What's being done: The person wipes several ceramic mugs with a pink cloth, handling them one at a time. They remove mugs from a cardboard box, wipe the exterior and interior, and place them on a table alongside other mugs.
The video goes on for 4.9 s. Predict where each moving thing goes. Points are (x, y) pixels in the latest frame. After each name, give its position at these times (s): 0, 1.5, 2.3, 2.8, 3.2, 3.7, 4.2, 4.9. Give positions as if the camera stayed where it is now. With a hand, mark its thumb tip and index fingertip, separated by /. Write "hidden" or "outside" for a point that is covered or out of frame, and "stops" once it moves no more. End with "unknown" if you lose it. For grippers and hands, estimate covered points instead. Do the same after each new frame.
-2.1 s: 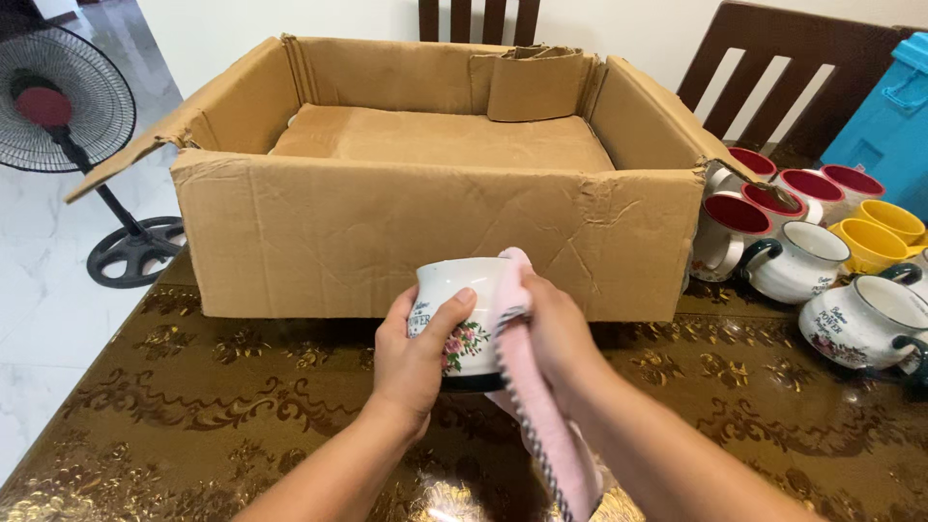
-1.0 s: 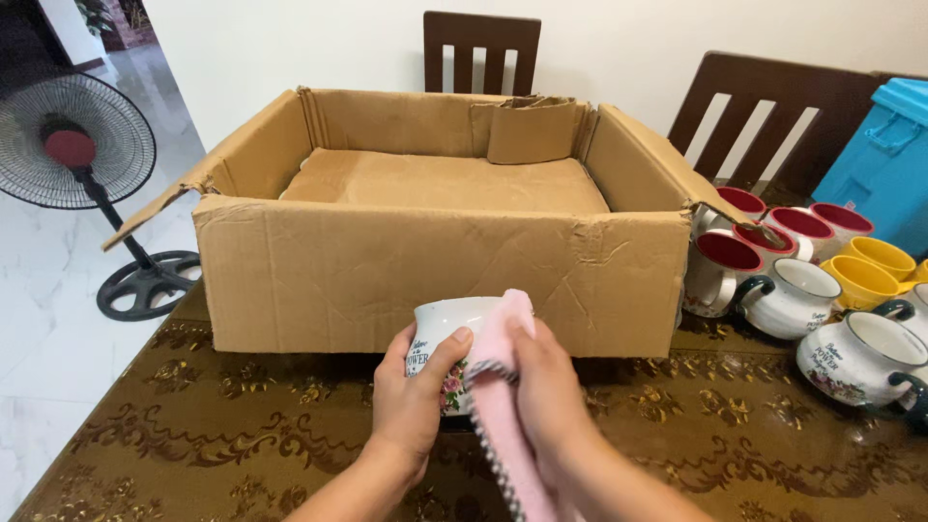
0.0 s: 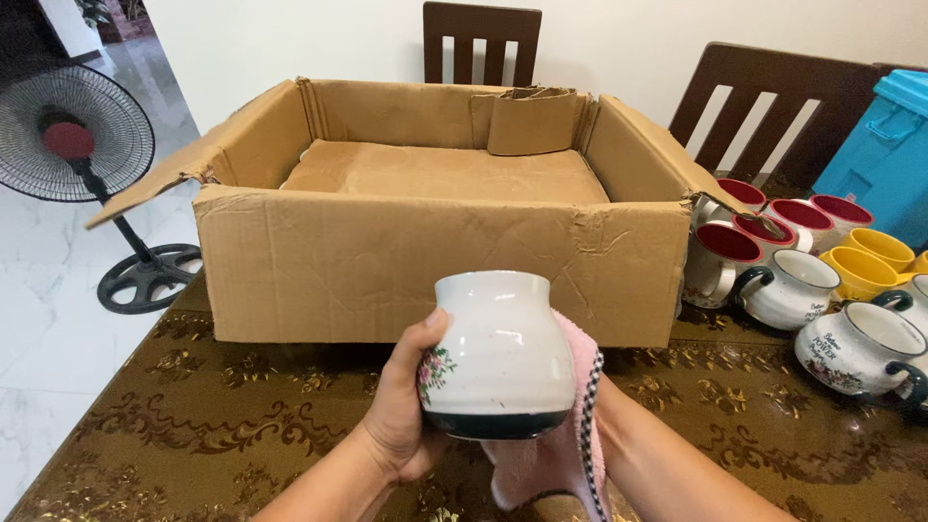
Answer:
white floral mug with green handle: (496, 355) (452, 329) (468, 339) (500, 359) (500, 348) (493, 344) (495, 347) (463, 381)
pink cloth with checkered trim: (563, 428) (511, 350) (530, 423) (578, 424) (568, 426) (546, 420) (561, 418) (524, 381)
left hand: (433, 313)/(495, 323) (447, 316)/(459, 317) (442, 318)/(458, 318) (459, 329)/(487, 312) (468, 316)/(451, 299) (456, 276)/(462, 314) (425, 290)/(429, 311) (462, 322)/(434, 353)
right hand: (532, 307)/(500, 313) (558, 273)/(535, 265) (524, 313)/(504, 284) (543, 294)/(515, 303) (549, 298)/(510, 303) (558, 304)/(515, 317) (562, 310)/(535, 311) (522, 316)/(509, 319)

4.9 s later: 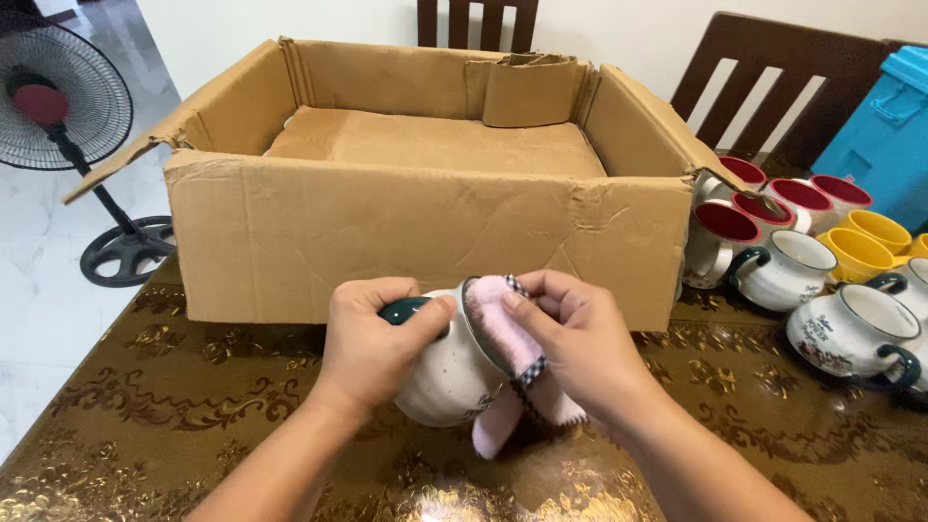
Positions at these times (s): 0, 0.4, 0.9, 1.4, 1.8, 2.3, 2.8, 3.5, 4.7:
white floral mug with green handle: (447, 362) (433, 343) (441, 360) (455, 360) (444, 370) (453, 351) (448, 330) (463, 354) (448, 348)
pink cloth with checkered trim: (510, 362) (514, 373) (500, 412) (516, 451) (492, 461) (493, 454) (490, 441) (475, 450) (496, 430)
left hand: (446, 302)/(417, 334) (435, 288)/(391, 323) (459, 315)/(415, 334) (487, 322)/(438, 319) (471, 312)/(419, 315) (447, 316)/(407, 260) (402, 311)/(415, 278) (414, 319)/(438, 301) (395, 280)/(456, 330)
right hand: (510, 296)/(496, 298) (509, 331)/(476, 299) (479, 435)/(473, 404) (483, 414)/(465, 395) (459, 422)/(444, 378) (461, 386)/(451, 342) (458, 365)/(449, 315) (489, 429)/(460, 390) (482, 412)/(484, 370)

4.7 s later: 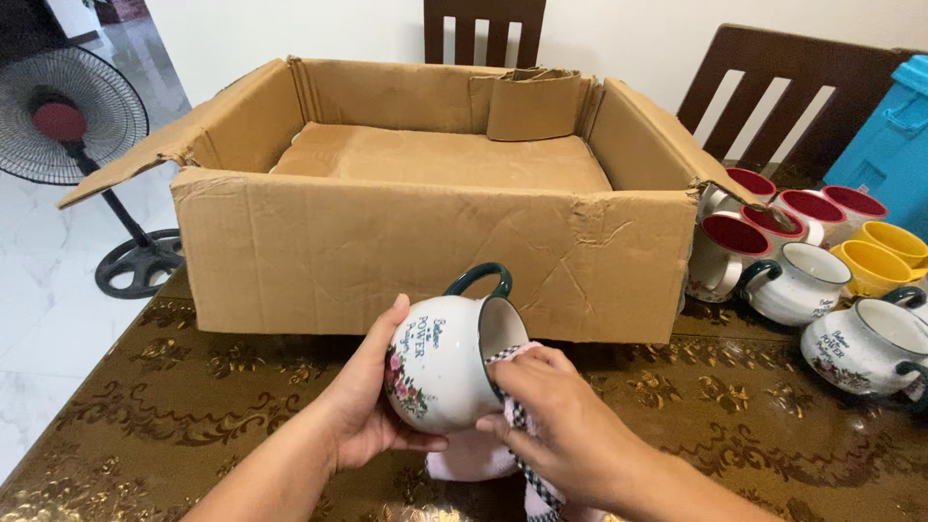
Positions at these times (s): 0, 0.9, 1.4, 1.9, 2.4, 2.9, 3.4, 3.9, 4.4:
white floral mug with green handle: (452, 362) (456, 338) (448, 352) (465, 344) (455, 322) (450, 365) (498, 386) (476, 343) (435, 322)
pink cloth with checkered trim: (500, 447) (511, 446) (508, 462) (516, 455) (477, 430) (503, 445) (576, 440) (544, 349) (470, 336)
left hand: (400, 294)/(461, 344) (418, 329)/(428, 300) (389, 295)/(453, 330) (447, 343)/(429, 278) (419, 312)/(438, 298) (400, 297)/(473, 351) (424, 278)/(440, 323) (405, 285)/(404, 318) (397, 274)/(416, 289)
right hand: (486, 428)/(488, 385) (490, 371)/(476, 319) (484, 403)/(492, 352) (500, 353)/(483, 330) (535, 342)/(486, 317) (479, 396)/(471, 362) (490, 325)/(501, 344) (524, 246)/(517, 238) (461, 350)/(466, 288)

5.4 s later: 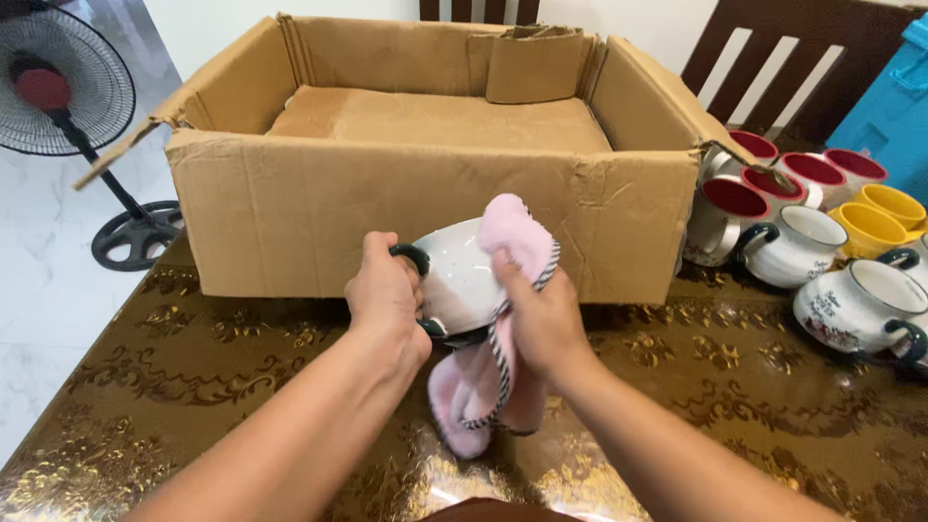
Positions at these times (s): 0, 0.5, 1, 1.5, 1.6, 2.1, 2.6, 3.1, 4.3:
white floral mug with green handle: (458, 281) (407, 279) (424, 287) (411, 291) (410, 293) (544, 294) (760, 338) (853, 367) (884, 383)
pink cloth with checkered trim: (500, 341) (450, 296) (453, 370) (477, 423) stops
left hand: (385, 231)/(386, 273) (371, 236)/(377, 273) (349, 237)/(332, 285) (336, 232)/(315, 277) (344, 226)/(321, 273) (482, 226)/(463, 271) (681, 297)/(682, 324) (779, 326)/(792, 339) (833, 340)/(834, 330)
right hand: (499, 253)/(492, 249) (430, 295)/(455, 247) (495, 243)/(463, 257) (475, 299)/(469, 299) (491, 296)/(495, 288) (628, 283)/(567, 273) (839, 350)/(785, 319) outside/(889, 367) outside

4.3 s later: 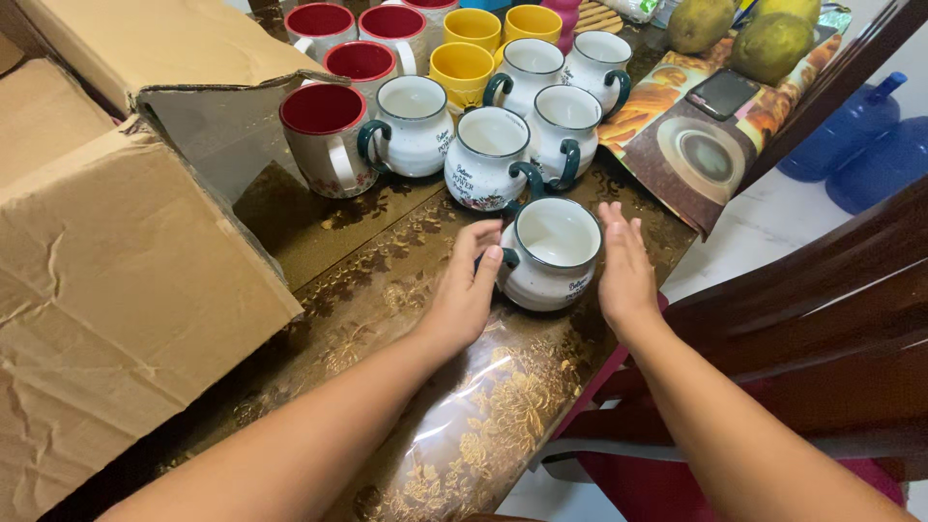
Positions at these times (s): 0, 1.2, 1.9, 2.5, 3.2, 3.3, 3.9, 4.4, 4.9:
white floral mug with green handle: (551, 255) (619, 184) (620, 175) (644, 191) (644, 191) (644, 191) hidden hidden hidden
left hand: (494, 246)/(495, 225) (596, 194)/(587, 161) (602, 183)/(593, 151) (580, 238)/(571, 162) (280, 357)/(170, 282) (213, 403)/(70, 336) outside outside outside
right hand: (615, 222)/(601, 201) (609, 203)/(638, 153) (612, 195)/(640, 145) (591, 211)/(610, 142) (322, 334)/(294, 238) (256, 378)/(211, 278) outside outside outside

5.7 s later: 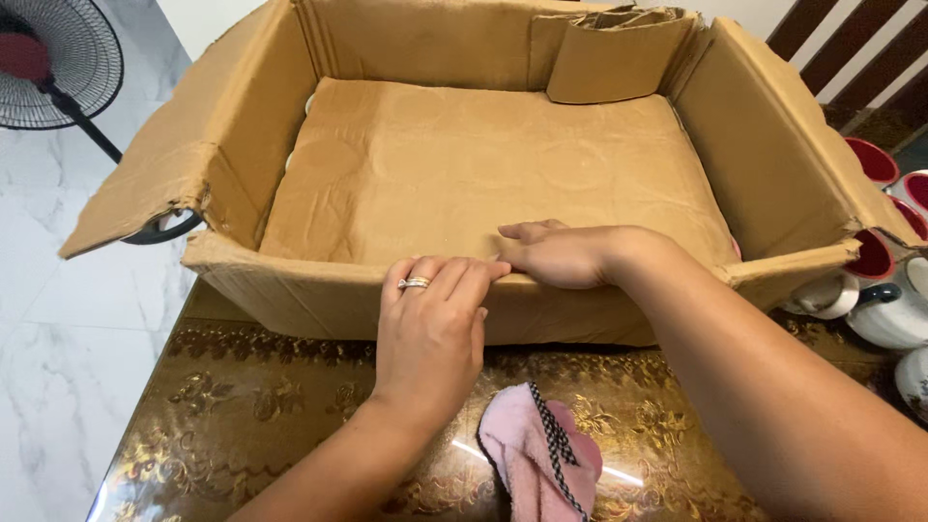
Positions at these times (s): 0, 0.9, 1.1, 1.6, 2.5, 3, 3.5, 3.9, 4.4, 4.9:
flat cardboard sheet: (493, 177) (498, 174) (508, 161) (515, 137) (479, 158) (485, 190) (508, 237) (553, 279) (794, 283) outside
left hand: (477, 309)/(503, 268) (489, 320)/(515, 268) (504, 305)/(500, 252) (476, 130)/(475, 152) (412, 192)/(435, 181) (409, 301)/(427, 297) (354, 362)/(370, 341) (397, 397)/(402, 361) (563, 375)/(573, 362) (894, 330)/(847, 265)
right hand: (495, 255)/(508, 227) (511, 257)/(511, 223) (527, 258)/(521, 221) (531, 236)/(535, 182) (823, 212)/outside (873, 312)/outside (920, 383)/outside (740, 459)/(732, 427) outside outside

